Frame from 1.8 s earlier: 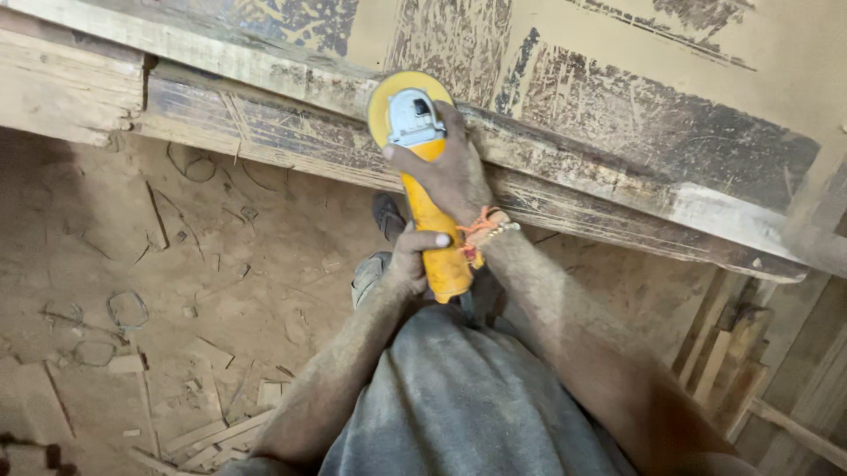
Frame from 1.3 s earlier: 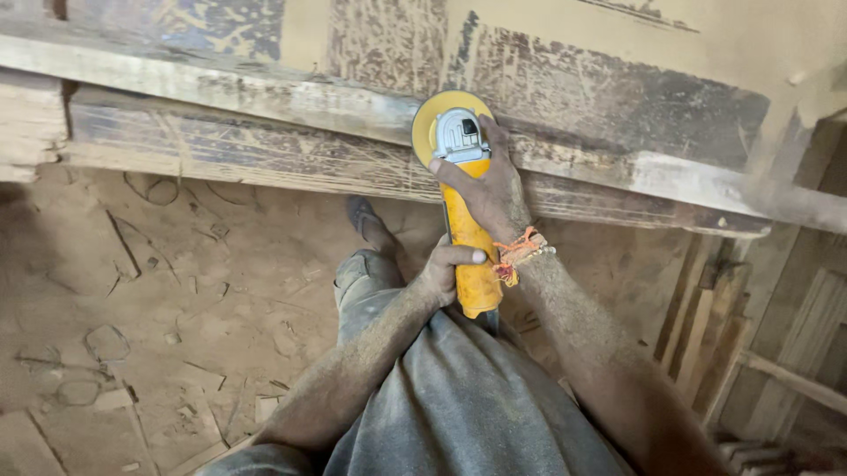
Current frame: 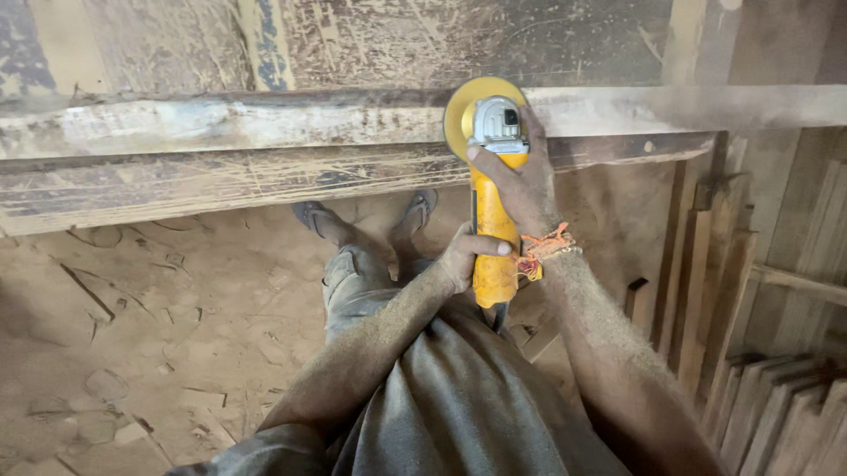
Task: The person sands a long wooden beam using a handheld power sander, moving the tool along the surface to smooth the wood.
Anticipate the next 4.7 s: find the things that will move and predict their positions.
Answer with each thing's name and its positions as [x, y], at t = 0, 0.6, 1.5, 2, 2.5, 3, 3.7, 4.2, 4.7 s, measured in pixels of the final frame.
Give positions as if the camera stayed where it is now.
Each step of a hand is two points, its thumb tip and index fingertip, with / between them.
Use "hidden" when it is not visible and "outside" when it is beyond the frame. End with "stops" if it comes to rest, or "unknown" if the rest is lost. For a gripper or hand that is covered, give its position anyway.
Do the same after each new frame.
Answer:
yellow handheld power sander: [494, 178] [541, 183] [308, 196] [417, 201] [479, 190] [548, 187] [467, 183] [376, 182] [436, 191]
left hand: [503, 247]/[515, 235] [548, 250]/[554, 238] [349, 263]/[368, 237] [440, 266]/[458, 241] [495, 257]/[510, 238] [553, 252]/[562, 240] [488, 249]/[499, 226] [406, 251]/[424, 227] [459, 256]/[476, 233]
right hand: [475, 153]/[519, 107] [542, 152]/[577, 118] [254, 187]/[293, 122] [386, 181]/[434, 125] [455, 168]/[501, 113] [534, 158]/[575, 114] [443, 162]/[483, 102] [337, 171]/[379, 108] [404, 174]/[447, 113]

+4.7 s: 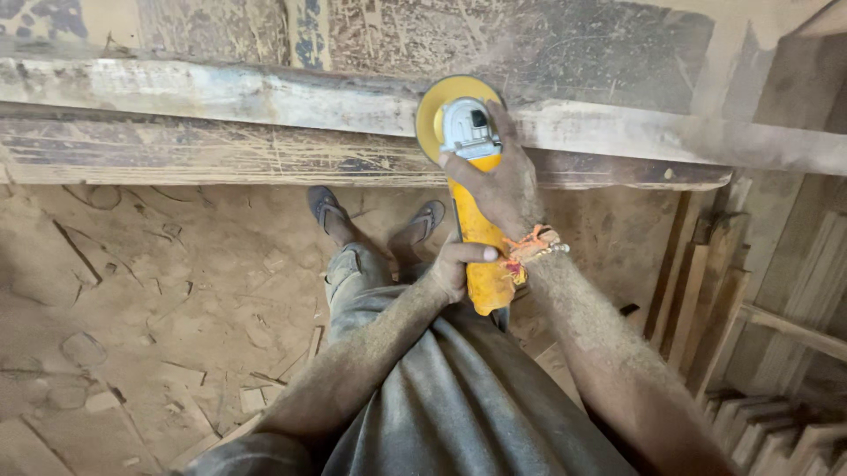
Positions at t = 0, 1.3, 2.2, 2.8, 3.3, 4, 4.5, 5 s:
yellow handheld power sander: [472, 182] [524, 179] [280, 185] [147, 206] [187, 194] [314, 174] [433, 168] [343, 173]
left hand: [490, 252]/[507, 230] [526, 246]/[536, 228] [317, 251]/[335, 222] [212, 260]/[235, 231] [248, 249]/[269, 231] [354, 233]/[368, 208] [451, 227]/[465, 207] [376, 235]/[392, 212]
right hand: [446, 161]/[494, 102] [515, 143]/[565, 100] [241, 159]/[246, 103] [70, 189]/[52, 121] [114, 169]/[97, 108] [271, 142]/[270, 89] [406, 124]/[431, 83] [304, 132]/[327, 80]

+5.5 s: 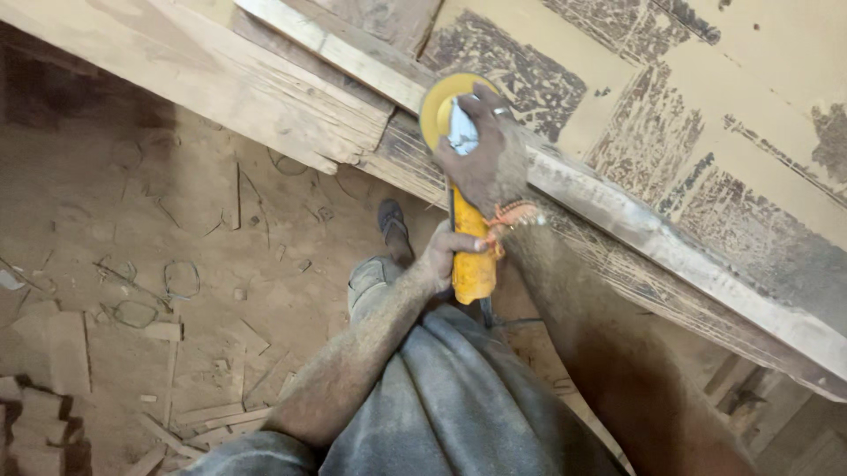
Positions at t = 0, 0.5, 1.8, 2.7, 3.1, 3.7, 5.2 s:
yellow handheld power sander: [466, 185] [455, 183] [549, 249] [628, 323] [654, 340] [680, 339] [804, 349]
left hand: [480, 244]/[493, 228] [462, 243]/[474, 226] [582, 313]/[588, 306] [680, 396]/[683, 387] [704, 406]/[702, 399] [734, 397]/[722, 394] outside
right hand: [444, 138]/[463, 97] [424, 131]/[441, 88] [610, 217]/[638, 195] [732, 316]/[764, 300] [766, 333]/[800, 323] [785, 328]/[812, 326] outside

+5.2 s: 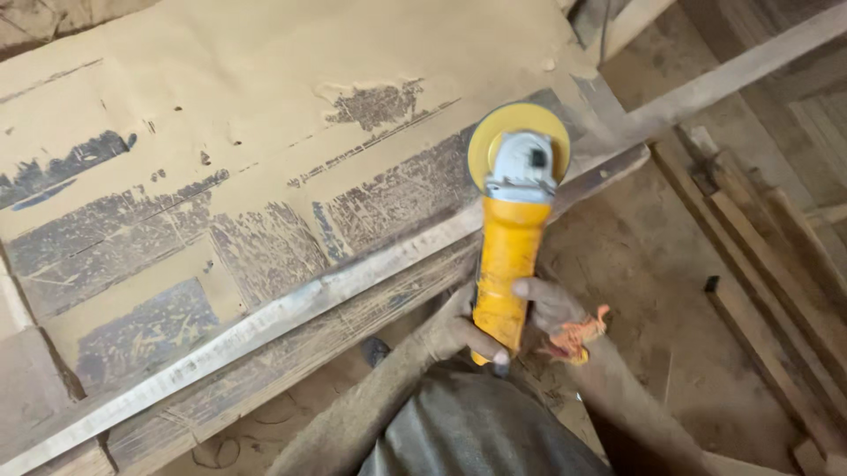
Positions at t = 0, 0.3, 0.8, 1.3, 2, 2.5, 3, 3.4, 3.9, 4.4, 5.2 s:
yellow handheld power sander: [513, 222] [440, 150] [366, 79] [384, 91] [401, 46] [401, 46] [401, 46] [401, 46] [401, 46] [401, 46] [349, 80]
long wooden beam: [423, 243] [423, 243] [423, 243] [423, 243] [440, 207] [421, 216] [367, 205] [356, 201] [374, 217] [343, 228] [315, 246]
left hand: [504, 355]/[515, 285] [434, 299]/[414, 257] [326, 421]/[285, 421] [284, 381]/[212, 355] [247, 312]/[234, 256] [240, 362]/[233, 300] [204, 359]/[192, 336] [209, 353]/[161, 315] [248, 325]/[226, 299] [249, 323]/[229, 304] [295, 402]/[236, 411]
right hand: [510, 284]/[474, 273] [420, 210]/[418, 185] [361, 129]/[383, 79] [382, 135]/[396, 74] [428, 231]/[429, 192] [423, 228]/[423, 188] [416, 227]/[413, 188] [405, 215]/[398, 175] [356, 207]/[345, 170] [347, 188]/[352, 144] [307, 126]/[316, 81]

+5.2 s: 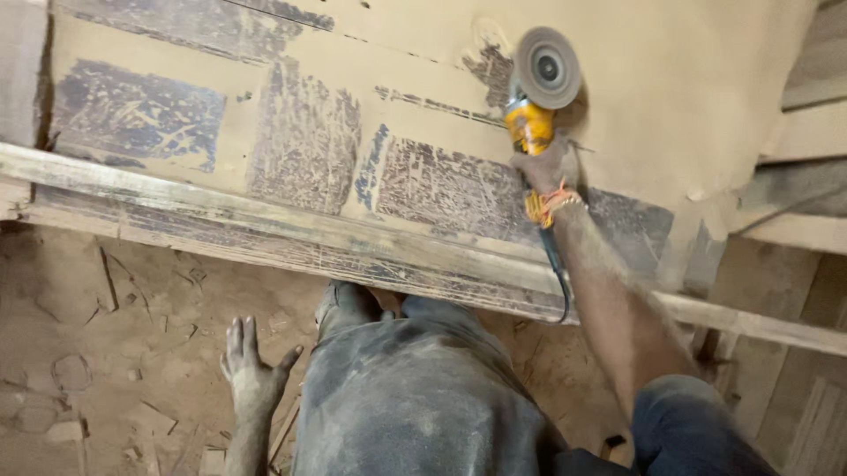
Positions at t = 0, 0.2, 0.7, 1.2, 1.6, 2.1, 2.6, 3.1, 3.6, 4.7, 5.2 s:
yellow handheld power sander: [533, 123] [508, 171] [525, 135] [513, 278] [487, 269] [478, 250] [376, 212] [349, 193] [367, 197] [275, 224] [362, 244]
long wooden beam: [437, 251] [437, 251] [456, 254] [466, 245] [448, 231] [411, 241] stops
left hand: [302, 352]/[247, 318] [303, 345]/[257, 311] [341, 259]/[324, 213] [362, 242]/[366, 209] [374, 238]/[371, 198] [397, 294]/[402, 248] [304, 327]/[282, 279] [228, 319]/[240, 312] [235, 303]/[231, 288] [192, 279]/[209, 253] [284, 304]/[297, 275]
right hand: [512, 155]/[548, 128] [495, 205]/[521, 178] [507, 179]/[534, 149] [491, 315]/[498, 287] [469, 310]/[470, 280] [428, 287]/[417, 256] [270, 255]/[292, 233] [214, 226]/[239, 208] [215, 227]/[236, 207] [95, 216]/[148, 176] [227, 226]/[271, 185]

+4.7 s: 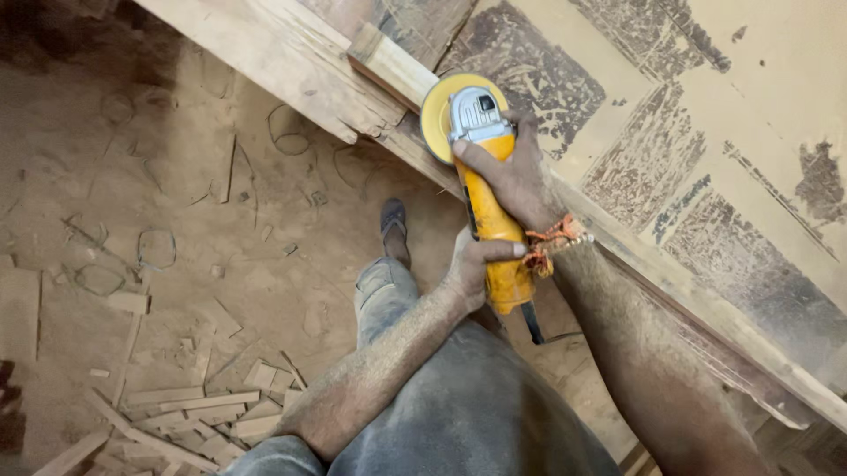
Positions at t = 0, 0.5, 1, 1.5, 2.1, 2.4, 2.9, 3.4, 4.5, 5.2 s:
yellow handheld power sander: [484, 178] [570, 232] [474, 184] [495, 208] [589, 277] [646, 314] [699, 355] [650, 309] [514, 233] [580, 277]
left hand: [515, 250]/[518, 222] [585, 311]/[592, 283] [501, 261]/[507, 235] [510, 285]/[516, 261] [584, 349]/[590, 326] [635, 384]/[641, 366] [682, 420]/[679, 399] [639, 375]/[637, 350] [526, 304]/[528, 282] [581, 345]/[580, 322]
right hand: [461, 147]/[504, 117] [560, 208]/[605, 179] [456, 166]/[496, 115] [476, 180]/[521, 141] [584, 247]/[631, 224] [646, 288]/[689, 266] [709, 330]/[754, 319] [656, 278]/[687, 252] [501, 200]/[523, 159] [577, 245]/[604, 213]

